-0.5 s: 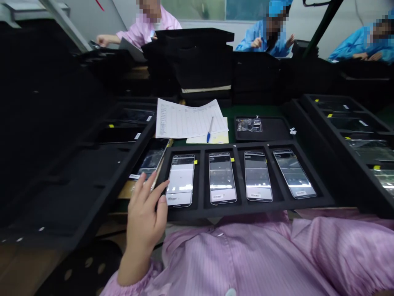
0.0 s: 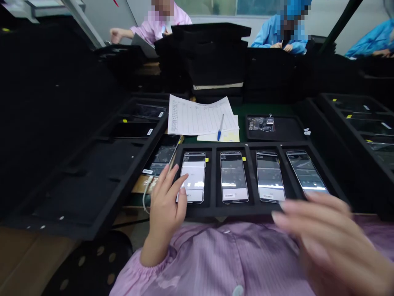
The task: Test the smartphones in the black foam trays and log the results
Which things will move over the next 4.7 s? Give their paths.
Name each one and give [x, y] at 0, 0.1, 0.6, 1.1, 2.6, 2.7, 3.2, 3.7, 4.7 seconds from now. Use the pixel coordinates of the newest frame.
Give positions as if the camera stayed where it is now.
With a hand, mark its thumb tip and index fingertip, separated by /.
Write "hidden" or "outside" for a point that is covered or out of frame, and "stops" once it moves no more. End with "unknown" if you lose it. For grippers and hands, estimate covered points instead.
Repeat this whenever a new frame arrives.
left hand: [182, 191]/[188, 178] [183, 189]/[188, 176] [183, 189]/[188, 176] [184, 189]/[190, 178] [189, 222]/[200, 203] [192, 218]/[200, 200] [197, 193]/[207, 174] [184, 198]/[198, 182] [191, 191]/[201, 190]

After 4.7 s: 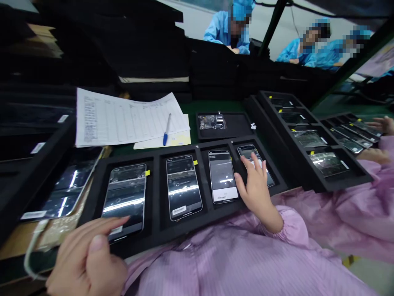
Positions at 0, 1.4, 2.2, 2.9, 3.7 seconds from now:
smartphone with yellow tag: [222, 176] [222, 176] [227, 174] [232, 173] [228, 175]
left hand: [105, 235]/[128, 224] [141, 211]/[153, 197] [224, 182]/[214, 159] [230, 179]/[215, 156] [192, 179]/[174, 159]
right hand: [238, 174]/[239, 161] [252, 177]/[247, 166] [268, 171]/[264, 162] [264, 173]/[260, 164] [264, 174]/[260, 165]

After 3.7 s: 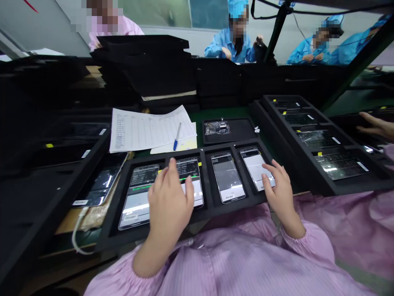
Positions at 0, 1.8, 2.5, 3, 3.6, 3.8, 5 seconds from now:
smartphone with yellow tag: [227, 176] [227, 176] [230, 172] [215, 157] [134, 146] [178, 161] [173, 157]
small silver test plug: hidden [247, 170] [258, 185] [221, 191] [226, 148] hidden hidden
right hand: [264, 176]/[261, 167] [247, 174]/[244, 180] [257, 182]/[262, 192] [226, 191]/[223, 193] [222, 148]/[226, 159] [234, 122]/[237, 123] [206, 189]/[214, 194]

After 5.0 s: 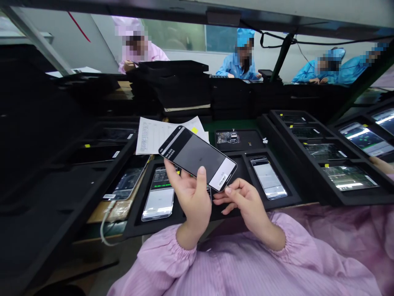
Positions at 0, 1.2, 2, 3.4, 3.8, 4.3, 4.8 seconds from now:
smartphone with yellow tag: [159, 192] [159, 192] [159, 192] [164, 193] [161, 193] [171, 183] [168, 180]
smartphone with yellow tag: [198, 158] [229, 176] [237, 179] stops
left hand: [203, 166]/[168, 151] [233, 173]/[223, 165] [135, 197]/[140, 181] [162, 168]/[165, 171] [143, 164]/[157, 166] [164, 179]/[161, 170] [165, 183]/[156, 181]
right hand: [224, 187]/[229, 193] [248, 194]/[247, 198] [274, 179]/[269, 175] [278, 182]/[272, 177] [278, 182]/[272, 178] [217, 213]/[210, 209] [189, 216]/[197, 225]

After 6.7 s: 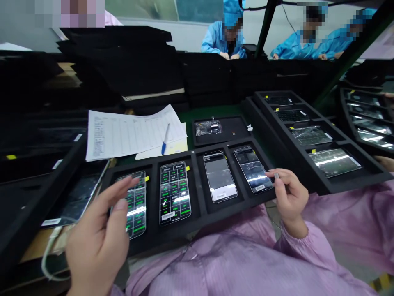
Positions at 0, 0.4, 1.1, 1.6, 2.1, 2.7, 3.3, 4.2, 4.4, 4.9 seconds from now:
small silver test plug: [277, 176] [265, 136] hidden hidden hidden hidden hidden hidden hidden hidden
left hand: [128, 202]/[131, 182] [135, 205]/[141, 190] [138, 206]/[145, 192] [137, 207]/[146, 193] [139, 210]/[150, 194] [118, 224]/[128, 205] [118, 182]/[104, 165] [150, 193]/[120, 165] [148, 192]/[121, 165] [149, 190]/[127, 165]
right hand: [277, 180]/[275, 189] [264, 134]/[268, 130] [235, 134]/[233, 134] [228, 146]/[225, 143] [213, 197]/[206, 197] [218, 196]/[212, 195] [175, 205]/[182, 182] [185, 185]/[177, 192] [178, 188]/[174, 192] [182, 184]/[174, 189]

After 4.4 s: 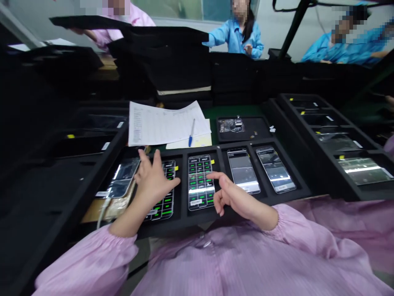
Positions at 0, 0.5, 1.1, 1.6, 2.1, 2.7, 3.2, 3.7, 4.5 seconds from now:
left hand: [178, 177]/[157, 151] [179, 176]/[162, 151] [147, 190]/[156, 175] [156, 206]/[167, 191] [158, 202]/[164, 186] [157, 200]/[165, 184] [158, 200]/[164, 185] [157, 200]/[165, 182] [184, 197]/[202, 175]
right hand: [219, 173]/[206, 179] [218, 172]/[205, 176] [211, 191]/[201, 178] [217, 194]/[206, 186] [259, 182]/[249, 178] [260, 182]/[253, 172] [250, 191]/[242, 178] [252, 187]/[245, 175] [293, 169]/[285, 166]

